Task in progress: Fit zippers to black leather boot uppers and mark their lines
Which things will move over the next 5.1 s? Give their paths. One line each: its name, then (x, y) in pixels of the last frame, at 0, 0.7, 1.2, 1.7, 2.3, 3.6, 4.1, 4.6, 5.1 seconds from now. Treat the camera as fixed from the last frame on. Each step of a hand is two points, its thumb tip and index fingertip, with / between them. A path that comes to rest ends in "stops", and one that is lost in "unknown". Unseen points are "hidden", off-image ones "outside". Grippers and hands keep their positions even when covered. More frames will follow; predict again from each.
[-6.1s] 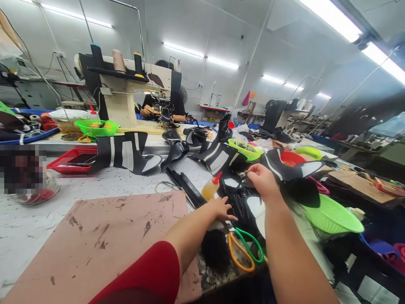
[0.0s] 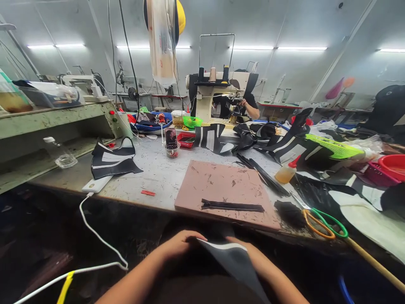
black leather boot upper: (229, 263) (246, 234) (222, 222) (224, 212) (219, 210) (223, 212) (229, 211) (238, 214) (248, 212)
right hand: (229, 252)/(221, 241) (266, 246)/(262, 259) (227, 215)/(229, 222) (222, 204)/(225, 209) (221, 204)/(225, 209) (222, 203)/(224, 208) (233, 201)/(235, 207) (243, 204)/(251, 204) (248, 197)/(258, 204)

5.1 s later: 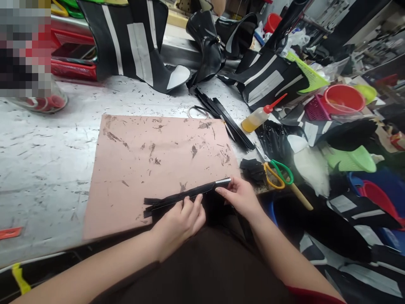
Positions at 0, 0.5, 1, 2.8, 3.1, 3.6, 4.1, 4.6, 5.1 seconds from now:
black zipper: (189, 194) (189, 193) (179, 199) (177, 203) (187, 203) (191, 204) (196, 207) (180, 204) (188, 214)
black leather boot upper: (214, 209) (221, 212) (220, 213) (217, 213) (216, 207) (216, 207) (218, 206) (212, 198) (216, 211)
scissors with green and yellow handles: (271, 168) (271, 168) (271, 168) hidden (267, 197) (271, 161) (269, 167) stops
small black zipper offcut: hidden hidden hidden (222, 174) (222, 174) (222, 174) (222, 174) (248, 162) hidden
left hand: (191, 217)/(201, 207) (210, 214)/(210, 199) (208, 201)/(213, 194) (210, 197)/(215, 189) (210, 196)/(217, 187) (209, 196)/(217, 189) (211, 195)/(221, 186) (210, 189)/(208, 179) (216, 192)/(216, 183)

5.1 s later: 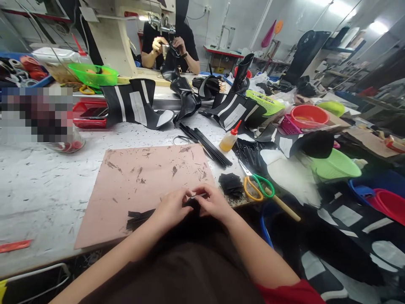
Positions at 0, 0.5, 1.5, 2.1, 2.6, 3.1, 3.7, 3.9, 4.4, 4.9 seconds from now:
black zipper: (150, 215) (147, 215) (148, 215) (136, 226) hidden hidden hidden (147, 218) (131, 222) hidden
black leather boot upper: (189, 221) (188, 225) (187, 225) (181, 235) (155, 262) (28, 126) (158, 194) (160, 187) (159, 183) (160, 196)
left hand: (190, 204)/(191, 198) (190, 201)/(191, 203) (189, 200)/(189, 203) (185, 212)/(190, 214) (116, 280)/(127, 265) unknown
right hand: (197, 196)/(192, 192) (196, 198)/(195, 199) (195, 197)/(192, 203) (218, 232)/(221, 232) (174, 265)/(190, 266) (102, 108)/(130, 113) (183, 212)/(185, 211) (173, 218)/(182, 223) (138, 218)/(143, 226) (144, 200)/(149, 200)

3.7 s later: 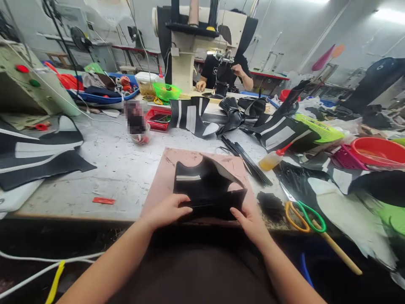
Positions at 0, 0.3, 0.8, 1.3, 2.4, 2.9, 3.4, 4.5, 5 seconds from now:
black zipper: hidden (197, 205) (187, 203) hidden hidden hidden hidden (199, 206) (203, 206)
black leather boot upper: (209, 187) (210, 183) (211, 179) (212, 189) (217, 197) (217, 200) (217, 197) stops
left hand: (192, 209)/(191, 210) (192, 205)/(191, 205) (183, 175)/(177, 177) (187, 217)/(190, 214) (182, 225)/(183, 215) (183, 224)/(183, 214) (183, 226)/(184, 219) (190, 232)/(193, 216) (195, 233)/(199, 214)
right hand: (229, 209)/(229, 210) (223, 210)/(231, 217) (193, 202)/(196, 209) (198, 189)/(200, 190) (183, 200)/(185, 209) (183, 200)/(182, 208) (188, 199)/(189, 196) unknown

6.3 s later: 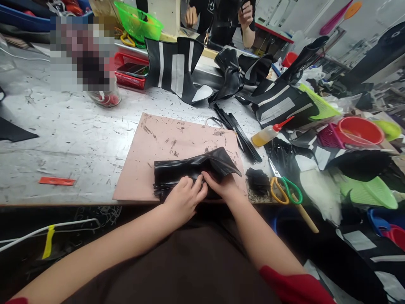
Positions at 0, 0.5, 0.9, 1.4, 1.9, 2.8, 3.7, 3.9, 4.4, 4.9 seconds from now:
black zipper: (175, 187) (180, 184) (179, 185) (182, 184) (182, 184) (188, 184) (181, 187) (182, 186) stops
thin marking pen with yellow end: hidden hidden hidden hidden hidden (237, 138) (191, 182) (191, 183) (191, 183) (198, 180)
left hand: (197, 209)/(204, 185) (202, 209)/(204, 186) (209, 207)/(210, 185) (210, 205)/(211, 184) (214, 206)/(214, 181) (183, 206)/(188, 197) (175, 205)/(180, 195) stops
right hand: (204, 174)/(206, 174) (213, 168)/(213, 159) (213, 168)/(213, 158) (219, 165)/(216, 152) (217, 167)/(219, 153) (237, 144)/(238, 143) (185, 180)/(187, 186) (184, 181)/(186, 187) (184, 181)/(188, 188) (190, 177)/(193, 185)

